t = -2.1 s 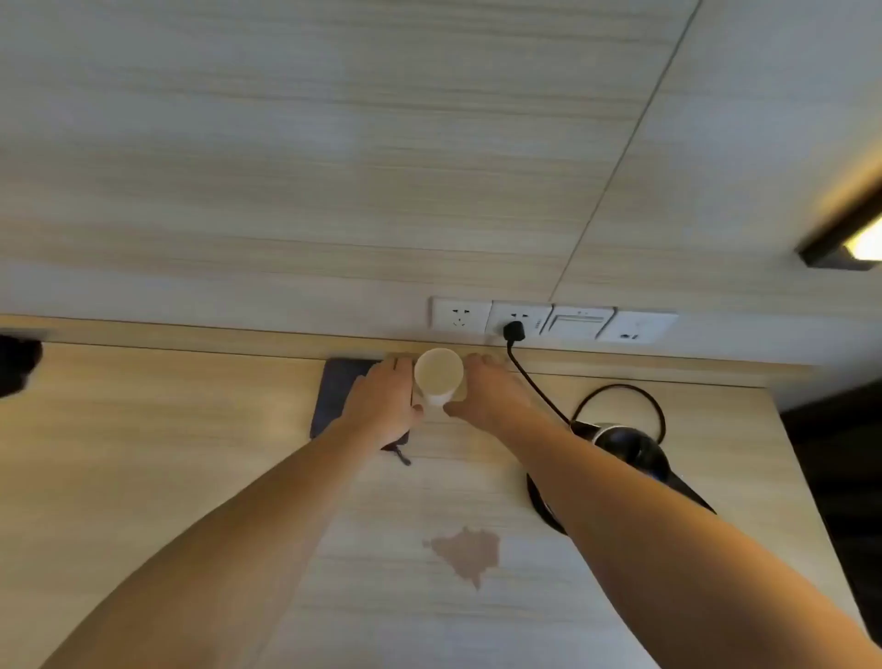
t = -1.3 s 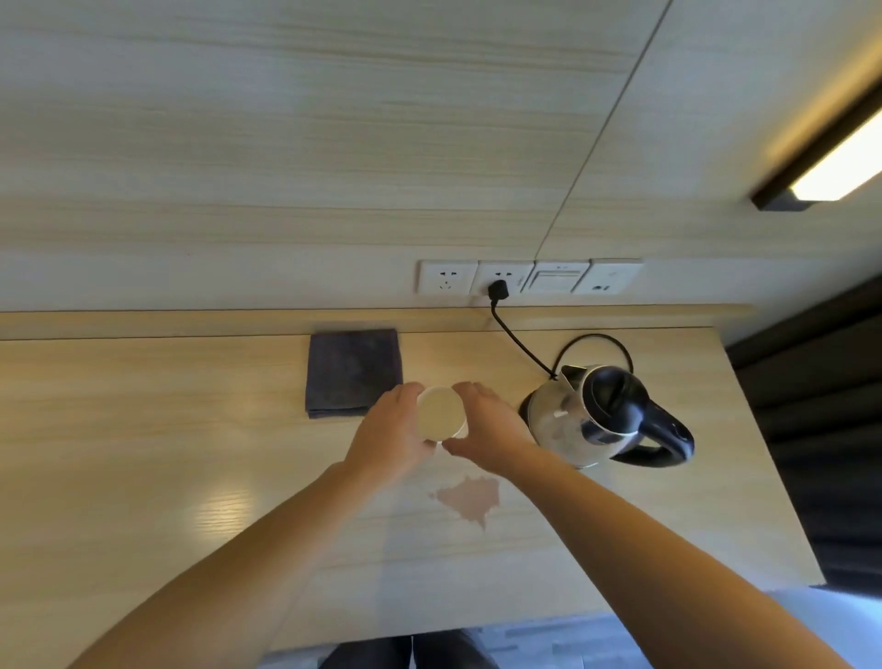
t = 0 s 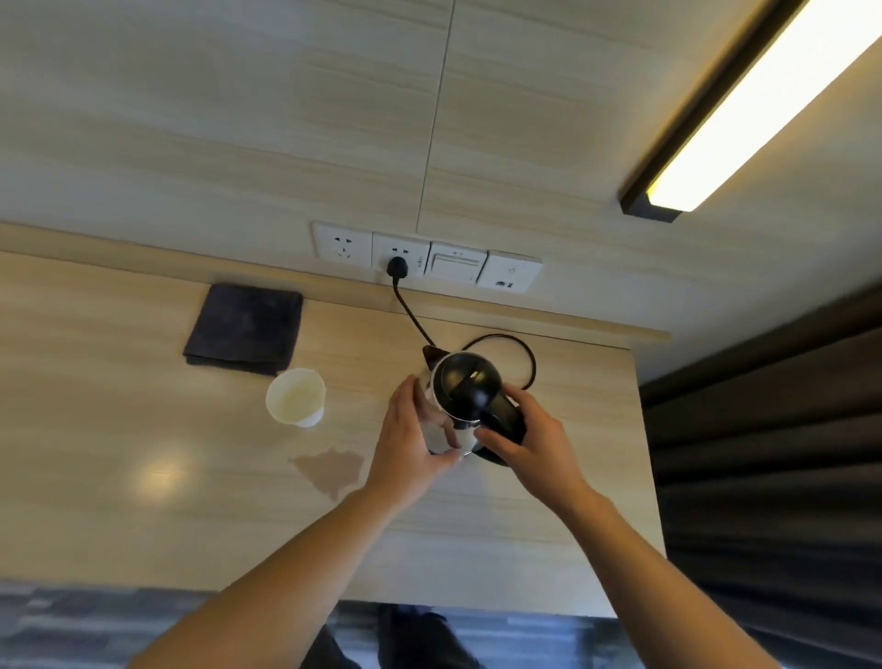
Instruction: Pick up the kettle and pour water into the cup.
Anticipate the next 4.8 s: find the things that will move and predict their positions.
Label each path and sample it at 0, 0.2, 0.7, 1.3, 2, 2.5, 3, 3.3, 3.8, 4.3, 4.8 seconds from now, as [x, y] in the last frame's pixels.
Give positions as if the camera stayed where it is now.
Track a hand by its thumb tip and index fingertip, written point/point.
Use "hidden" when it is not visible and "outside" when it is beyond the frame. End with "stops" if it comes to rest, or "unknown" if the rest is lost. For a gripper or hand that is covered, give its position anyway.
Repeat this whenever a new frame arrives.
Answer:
steel electric kettle with black lid and handle: [463, 401] [463, 397] [416, 381] [389, 401] [380, 402] [386, 402] stops
left hand: [470, 454]/[418, 377] [477, 449]/[421, 379] [453, 421]/[390, 381] [412, 433]/[368, 416] [393, 430]/[370, 425] [402, 429]/[380, 428] [404, 426]/[382, 426] [404, 421]/[382, 420] [401, 423]/[382, 425] [397, 429]/[381, 431] [397, 429]/[380, 428]
right hand: [477, 433]/[492, 384] [484, 427]/[491, 382] [434, 381]/[426, 351] [368, 391]/[376, 375] [347, 387]/[360, 372] [348, 386]/[359, 370] [330, 389]/[344, 369] [329, 388]/[346, 367] [323, 389]/[342, 367] stops

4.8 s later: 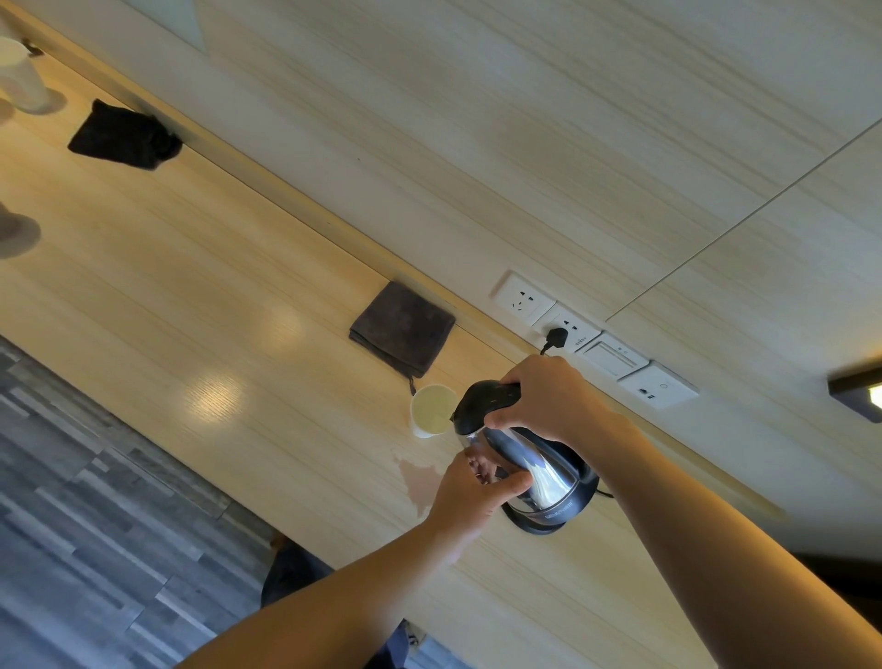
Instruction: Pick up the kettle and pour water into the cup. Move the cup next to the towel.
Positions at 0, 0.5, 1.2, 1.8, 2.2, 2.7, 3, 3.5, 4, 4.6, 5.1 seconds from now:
white paper cup: [433, 411] [433, 411] [433, 411] [433, 411] [433, 411] [433, 411] [436, 412] [446, 399] [478, 351] stops
steel electric kettle with black lid and handle: [521, 452] [517, 452] [564, 467] [570, 479] [570, 484] [580, 487] stops
left hand: [529, 484]/[507, 474] [528, 487]/[494, 474] [573, 511]/[551, 457] [586, 533]/[555, 466] [572, 532]/[546, 460] [418, 449]/[429, 388] [414, 433]/[432, 379] [433, 414]/[448, 377] [465, 363]/[477, 332] [389, 368]/[400, 327] [308, 375]/[310, 338]
right hand: [486, 418]/[511, 408] [494, 422]/[511, 414] [611, 496]/[626, 456] [624, 520]/[639, 475] [623, 527]/[643, 472] [467, 458]/[496, 412] [429, 440]/[465, 402] [436, 418]/[465, 395] [471, 371]/[495, 346] [474, 373]/[487, 335] [370, 318]/[393, 292]

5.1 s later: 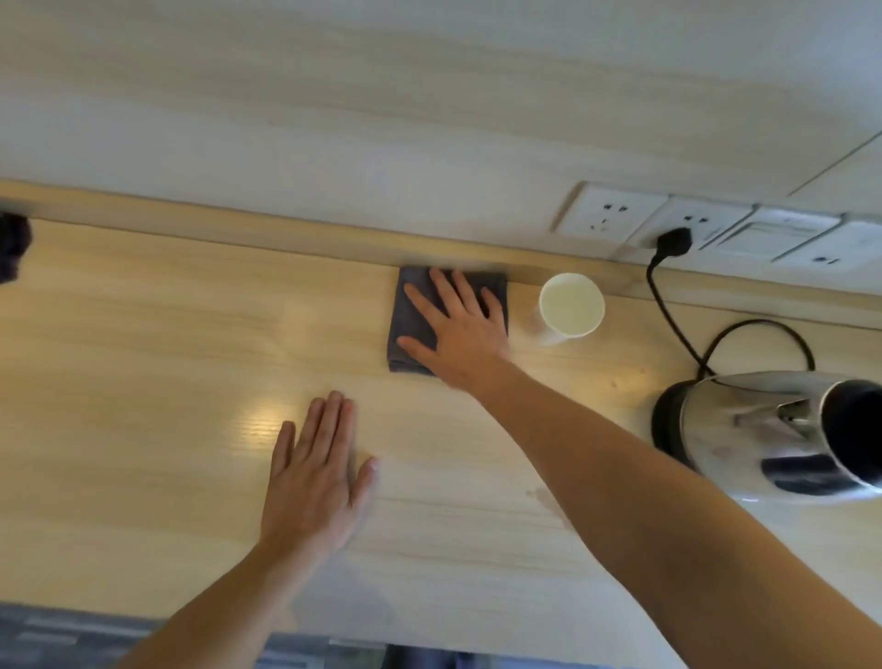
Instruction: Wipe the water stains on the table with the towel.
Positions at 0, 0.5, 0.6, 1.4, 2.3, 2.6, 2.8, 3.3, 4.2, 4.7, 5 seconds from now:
folded dark gray towel: [448, 320] [453, 389] [453, 414] [457, 605] [542, 404] [543, 407] [544, 429] [550, 526] outside [618, 432] [595, 411]
left hand: [369, 453]/[343, 401] [368, 453]/[343, 399] [366, 455]/[343, 399] [373, 497]/[358, 438] [441, 518]/[421, 457] [439, 519]/[420, 455] [440, 516]/[420, 454] [439, 516]/[418, 453] [509, 564]/[495, 493] [524, 546]/[505, 481] [523, 540]/[501, 477]
right hand: [402, 339]/[412, 287] [400, 416]/[413, 351] [398, 445]/[414, 377] [422, 644]/[423, 588] [504, 417]/[514, 371] [489, 429]/[504, 370] [491, 454]/[505, 392] [494, 561]/[512, 487] outside [627, 436]/[608, 429] [549, 441]/[562, 381]

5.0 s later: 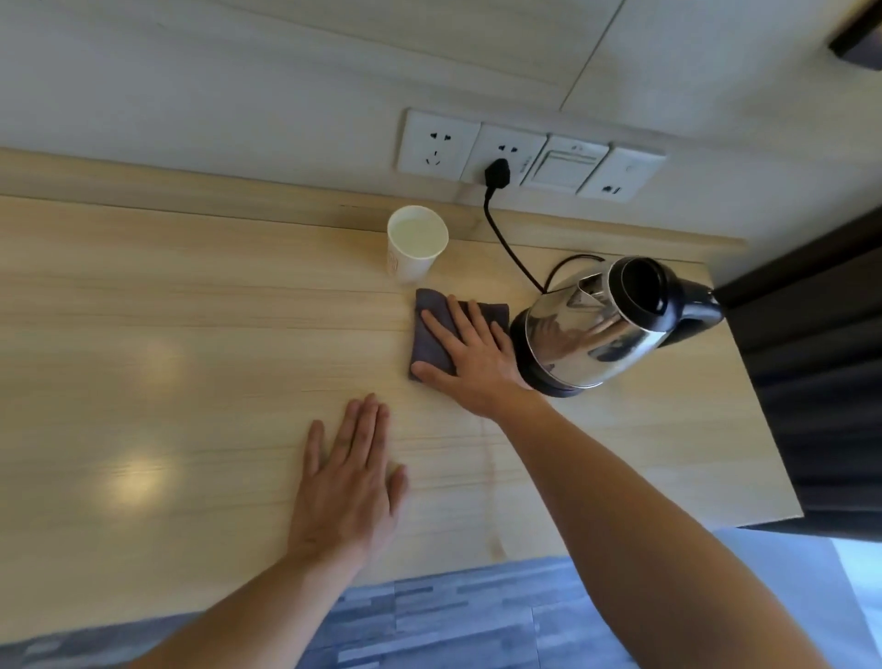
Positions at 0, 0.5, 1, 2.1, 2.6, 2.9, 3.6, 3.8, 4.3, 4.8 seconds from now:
folded dark gray towel: [459, 337] [491, 426] [509, 514] [572, 437] [558, 488] [538, 529] [689, 454] [635, 429] [617, 475] [532, 538]
left hand: [402, 462]/[377, 410] [405, 461]/[381, 400] [403, 463]/[379, 404] [482, 470]/[451, 411] [473, 465]/[449, 411] [469, 465]/[449, 412] [471, 466]/[450, 414] [473, 466]/[448, 413] [471, 464]/[450, 412] [455, 471]/[435, 424]
right hand: [417, 364]/[425, 311] [451, 456]/[447, 399] [476, 548]/[466, 491] [531, 455]/[536, 405] [519, 516]/[516, 461] [513, 572]/[495, 524] [693, 463]/[671, 441] [607, 430]/[606, 392] [571, 498]/[576, 442] [484, 577]/[481, 520]

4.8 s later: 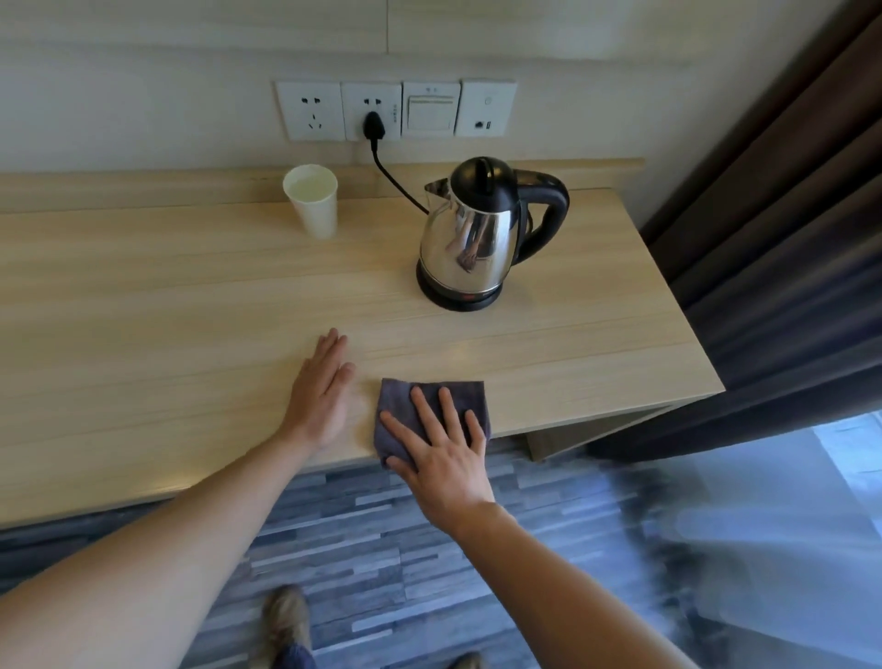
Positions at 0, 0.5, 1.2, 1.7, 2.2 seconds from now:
folded dark gray towel: [433, 419] [296, 415] [197, 272] [217, 224] [225, 226]
left hand: [350, 363]/[344, 339] [252, 354]/[285, 377] [134, 243]/[147, 250] [173, 215]/[176, 218] [196, 230]/[188, 213]
right hand: [390, 453]/[386, 409] [348, 338]/[284, 373] [244, 231]/[224, 246] [253, 194]/[255, 206] [224, 238]/[254, 207]

